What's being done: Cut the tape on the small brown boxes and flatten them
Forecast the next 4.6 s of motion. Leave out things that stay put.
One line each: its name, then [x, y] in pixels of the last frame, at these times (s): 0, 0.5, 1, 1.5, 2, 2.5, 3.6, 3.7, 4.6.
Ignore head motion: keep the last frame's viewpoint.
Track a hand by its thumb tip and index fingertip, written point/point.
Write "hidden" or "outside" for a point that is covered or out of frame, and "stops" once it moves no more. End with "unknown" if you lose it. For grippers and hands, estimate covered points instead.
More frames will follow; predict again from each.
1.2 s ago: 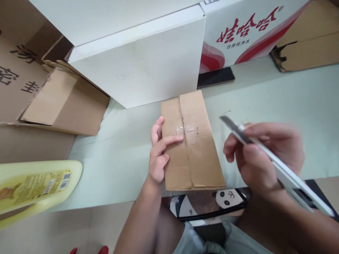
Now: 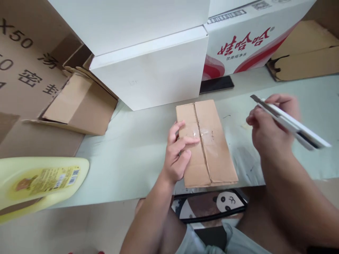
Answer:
small brown taped cardboard box: [204, 143] [210, 148] [209, 148] [208, 149] [209, 149] [209, 149] [209, 149] [209, 149] [215, 151]
white utility knife: [289, 122] [252, 163] [252, 164] [251, 164] [251, 165] [247, 168] [263, 177] [261, 181] hidden
left hand: [188, 150]/[198, 143] [211, 167]/[217, 148] [210, 167]/[215, 147] [210, 166]/[213, 148] [209, 166]/[214, 148] [209, 167]/[214, 149] [209, 168]/[212, 149] [209, 167]/[212, 149] [203, 167]/[212, 151]
right hand: [255, 109]/[266, 105] [218, 143]/[220, 143] [216, 145]/[218, 143] [217, 144]/[220, 143] [218, 145]/[220, 143] [218, 146]/[220, 147] [228, 153]/[231, 158] [228, 154]/[233, 160] unknown

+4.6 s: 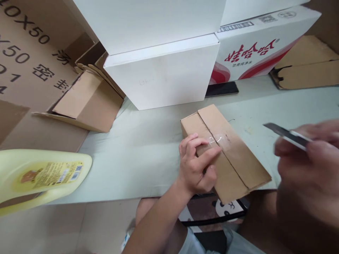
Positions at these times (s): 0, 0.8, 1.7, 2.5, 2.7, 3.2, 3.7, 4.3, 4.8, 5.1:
small brown taped cardboard box: [222, 151] [197, 138] [193, 138] [195, 138] [195, 138] [197, 138] stops
white utility knife: hidden [229, 134] [241, 124] stops
left hand: [210, 166]/[220, 151] [176, 148]/[177, 136] [180, 142]/[174, 135] [180, 144]/[178, 134] [181, 144]/[178, 134] [181, 143]/[179, 133] [182, 141]/[177, 130] stops

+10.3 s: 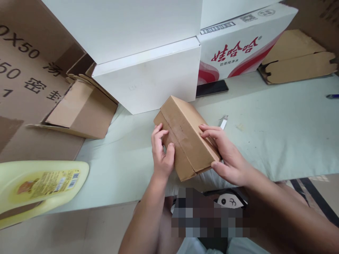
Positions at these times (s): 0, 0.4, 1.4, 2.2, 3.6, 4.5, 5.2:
small brown taped cardboard box: [186, 138] [186, 138] [188, 139] [187, 138] [187, 137] [207, 138] [220, 138]
white utility knife: [224, 123] [224, 123] [224, 123] [224, 123] [224, 123] [271, 113] [274, 138]
left hand: [171, 143]/[168, 133] [171, 143]/[168, 133] [174, 144]/[170, 133] [172, 142]/[168, 133] [174, 145]/[173, 130] [195, 159]/[194, 136] [198, 146]/[176, 123]
right hand: [206, 165]/[199, 139] [205, 165]/[199, 138] [211, 166]/[202, 139] [209, 163]/[200, 138] [210, 164]/[201, 137] [266, 115]/[264, 101] [247, 132]/[243, 131]

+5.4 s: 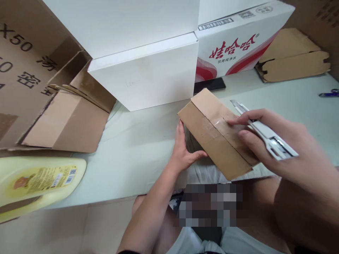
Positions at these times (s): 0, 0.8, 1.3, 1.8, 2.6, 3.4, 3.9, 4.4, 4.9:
small brown taped cardboard box: [218, 133] [207, 157] [208, 157] [205, 156] stops
white utility knife: [265, 132] [234, 146] [249, 145] [247, 165] [263, 170] [270, 164] [270, 152] [270, 155] [269, 156]
left hand: [206, 158]/[180, 119] [190, 163]/[195, 135] [189, 168]/[197, 146] [189, 169]/[195, 147] [188, 170]/[195, 147] [189, 169]/[195, 147] [182, 164]/[190, 145] [182, 160]/[190, 145] [182, 160]/[191, 144]
right hand: [239, 132]/[236, 128] [224, 155]/[215, 139] [229, 135]/[228, 139] [220, 146]/[220, 145] [222, 155]/[227, 157] [229, 154]/[237, 159] [238, 141]/[249, 150] [236, 144]/[245, 153] [233, 144]/[242, 153]

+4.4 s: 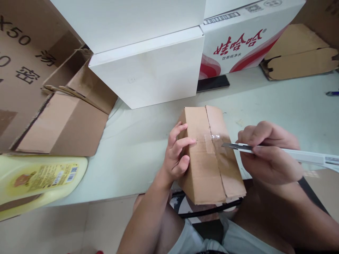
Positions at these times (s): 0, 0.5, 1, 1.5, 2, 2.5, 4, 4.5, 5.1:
small brown taped cardboard box: [210, 155] [211, 155] [211, 156] [211, 155] [211, 155] [210, 155] [210, 155] [211, 161] [217, 158]
white utility knife: [285, 155] [284, 155] [280, 156] [279, 157] [279, 157] [276, 147] hidden hidden hidden
left hand: [187, 159]/[195, 143] [187, 159]/[196, 143] [187, 158]/[197, 143] [187, 159]/[197, 144] [187, 159]/[197, 144] [186, 159]/[195, 143] [188, 171]/[193, 143] [191, 162]/[198, 144] [179, 159]/[187, 135]
right hand: [246, 143]/[255, 152] [243, 143]/[252, 152] [239, 145]/[247, 152] [240, 150]/[245, 153] [239, 149]/[244, 153] [241, 127]/[257, 126] [222, 123]/[218, 110] [231, 119]/[241, 123] [266, 109]/[255, 123]

